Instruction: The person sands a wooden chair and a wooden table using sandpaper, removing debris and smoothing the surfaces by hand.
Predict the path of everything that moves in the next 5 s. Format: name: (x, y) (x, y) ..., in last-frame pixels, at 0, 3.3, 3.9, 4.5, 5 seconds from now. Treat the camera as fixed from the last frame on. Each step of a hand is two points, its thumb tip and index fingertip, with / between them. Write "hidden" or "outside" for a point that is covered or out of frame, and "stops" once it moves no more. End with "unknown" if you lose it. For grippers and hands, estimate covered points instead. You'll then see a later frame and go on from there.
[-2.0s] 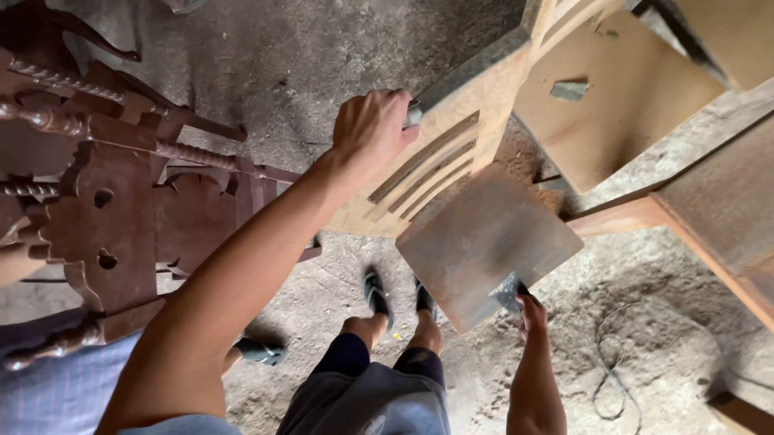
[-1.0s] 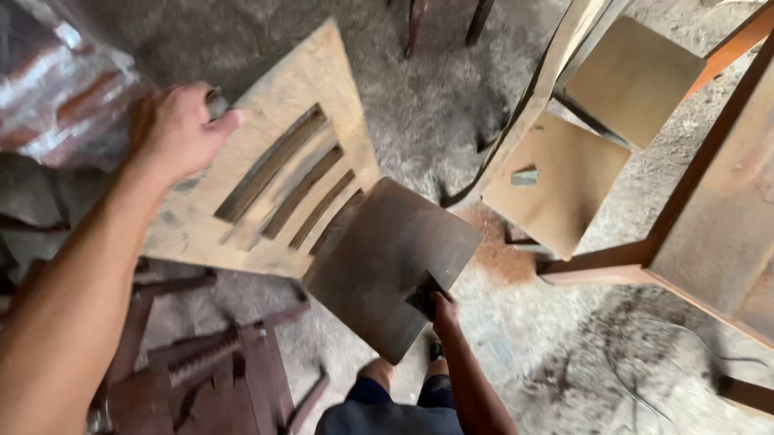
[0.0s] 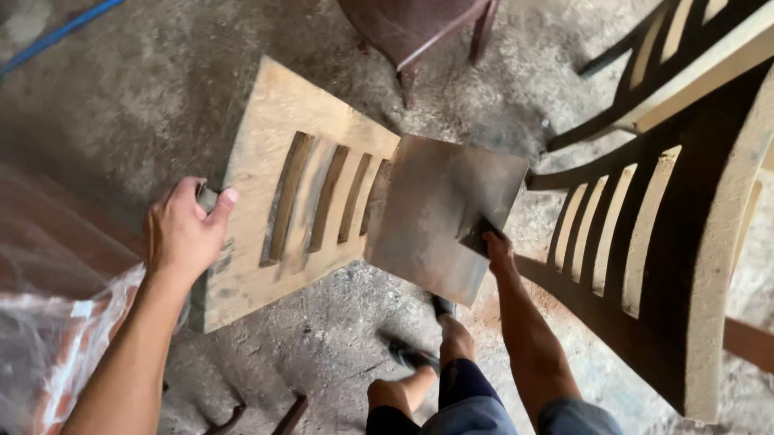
slat-back wooden chair with dark seat: (369, 199) (390, 173) (390, 173) (390, 173) hidden
flat metal scraper: (480, 236) outside outside outside outside
small grey folded sandpaper: (207, 197) hidden (378, 346) (730, 434) outside
right hand: (481, 226)/(483, 221) outside outside outside outside

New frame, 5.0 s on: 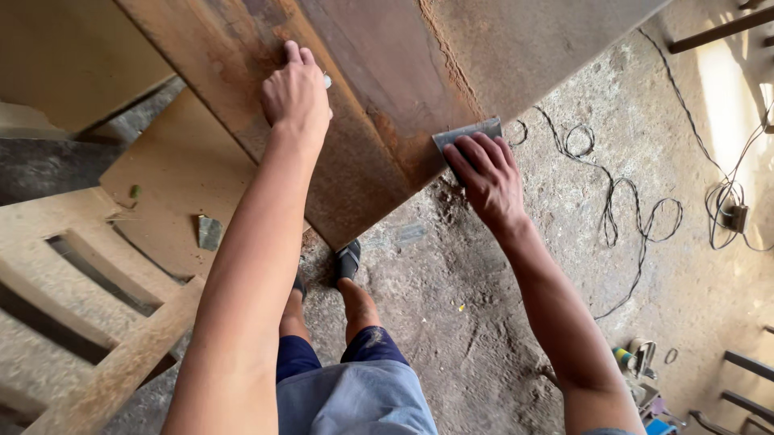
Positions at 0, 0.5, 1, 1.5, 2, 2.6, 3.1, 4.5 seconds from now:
flat metal scraper: (467, 140) (459, 89) (434, 37) (408, 133) (402, 183) (377, 123) (387, 161) (313, 136)
small grey folded sandpaper: (327, 81) (336, 78) (341, 82) hidden hidden hidden hidden (271, 166)
left hand: (320, 101)/(301, 54) (316, 74)/(311, 87) (319, 77)/(314, 85) (315, 73)/(316, 89) (312, 75)/(315, 87) (314, 69)/(310, 72) (304, 73)/(306, 89) (256, 160)/(245, 140)
right hand: (458, 157)/(447, 142) (449, 114)/(441, 94) (422, 40)/(414, 39) (395, 151)/(386, 140) (386, 194)/(377, 180) (368, 148)/(362, 138) (369, 158)/(358, 150) (305, 151)/(289, 146)

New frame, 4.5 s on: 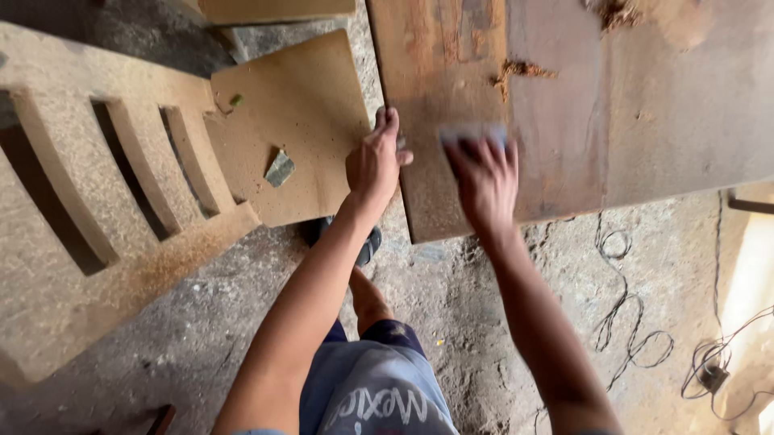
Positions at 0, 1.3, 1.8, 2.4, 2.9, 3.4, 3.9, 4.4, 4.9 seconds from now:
flat metal scraper: (472, 139) outside (391, 20) outside outside (453, 112) (451, 18) (439, 53) (498, 144)
small grey folded sandpaper: (400, 143) (375, 81) (378, 82) (371, 6) (379, 4) hidden hidden hidden hidden
left hand: (391, 132)/(390, 110) (387, 83)/(369, 72) (390, 86)/(374, 76) (371, 7)/outside (386, 24)/outside outside outside outside outside
right hand: (456, 148)/(444, 137) outside (379, 21)/(368, 10) outside outside (440, 130)/(433, 109) (433, 26)/(423, 13) (421, 54)/(416, 37) (480, 152)/(478, 139)

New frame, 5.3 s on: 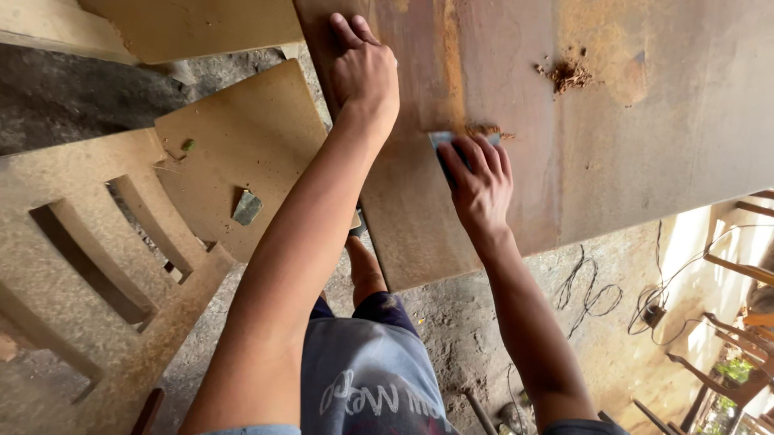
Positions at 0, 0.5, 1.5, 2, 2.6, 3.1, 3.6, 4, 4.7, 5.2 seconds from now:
flat metal scraper: (460, 145) (460, 70) (452, 74) outside (586, 237) (608, 94) (586, 180) (627, 143) (630, 155) (653, 108)
small grey folded sandpaper: hidden hidden hidden hidden (391, 63) (423, 65) (454, 67) (456, 62) hidden hidden
left hand: (362, 67)/(356, 22) (362, 62)/(357, 26) (370, 61)/(359, 25) (368, 64)/(360, 21) (382, 61)/(367, 32) (444, 69)/(439, 49) (439, 55)/(432, 12) (445, 60)/(435, 5) (427, 56)/(429, 3) (428, 60)/(427, 9)
right hand: (450, 168)/(448, 156) (444, 85)/(441, 73) (437, 91)/(432, 78) outside (570, 243)/(571, 232) (597, 102)/(598, 87) (572, 200)/(577, 182) (608, 153)/(613, 144) (616, 159)/(616, 150) (637, 122)/(637, 112)

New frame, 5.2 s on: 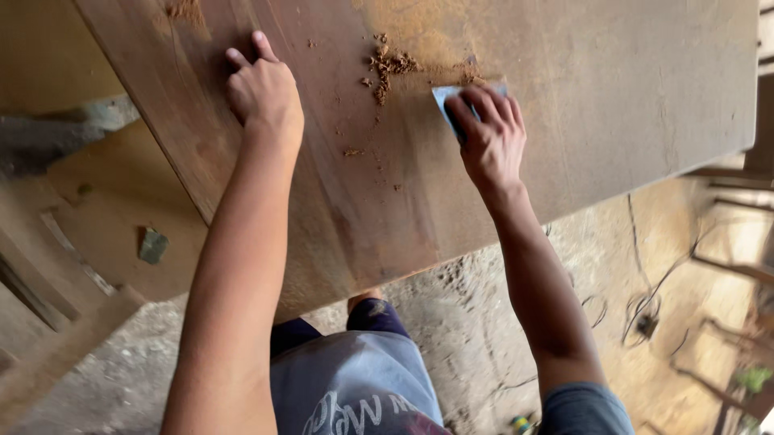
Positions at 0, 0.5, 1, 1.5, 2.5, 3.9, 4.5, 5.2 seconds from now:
flat metal scraper: (467, 101) (476, 104) (466, 97) (452, 17) (430, 190) (443, 309) (505, 307) (439, 313)
small grey folded sandpaper: hidden hidden hidden hidden hidden outside outside (362, 239)
left hand: (260, 74)/(248, 24) (257, 83)/(243, 19) (352, 51)/(324, 16) (328, 71)/(333, 4) (330, 36)/(318, 13) outside outside/(266, 432) (342, 253)/(390, 212)
right hand: (457, 118)/(453, 107) (459, 109)/(460, 103) (448, 96)/(448, 88) (442, 24)/(438, 16) (422, 204)/(411, 188) (451, 318)/(447, 304) (513, 312)/(512, 300) (434, 329)/(447, 307)

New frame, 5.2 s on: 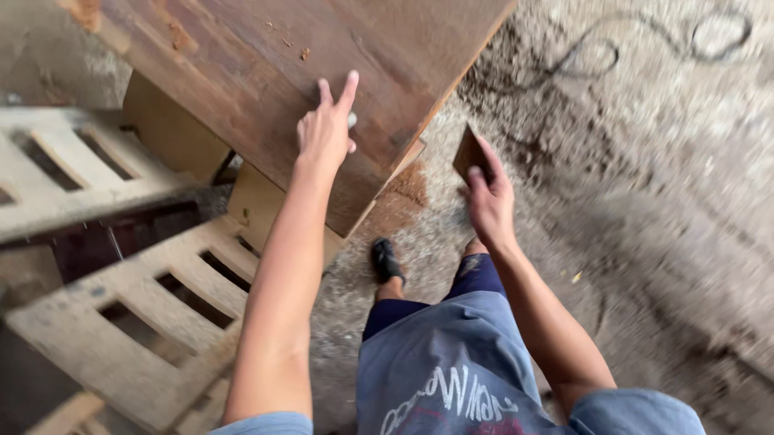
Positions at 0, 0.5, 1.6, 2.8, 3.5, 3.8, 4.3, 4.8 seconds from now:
flat metal scraper: (472, 155) (377, 198) (421, 138) (391, 182) (438, 109) (439, 118) (442, 118) (464, 94)
small grey folded sandpaper: (351, 120) (349, 112) (348, 111) (346, 110) (344, 107) (398, 53) (431, 33) (434, 30)
left hand: (347, 144)/(353, 77) (338, 119)/(346, 64) (341, 111)/(344, 67) (344, 103)/(347, 65) (344, 123)/(344, 61) (397, 90)/(409, 3) (415, 37)/outside (417, 37)/outside
right hand: (474, 173)/(479, 145) (369, 215)/(365, 196) (409, 164)/(407, 134) (393, 193)/(396, 176) (435, 136)/(440, 110) (434, 135)/(444, 114) (437, 128)/(447, 111) (460, 95)/(473, 73)

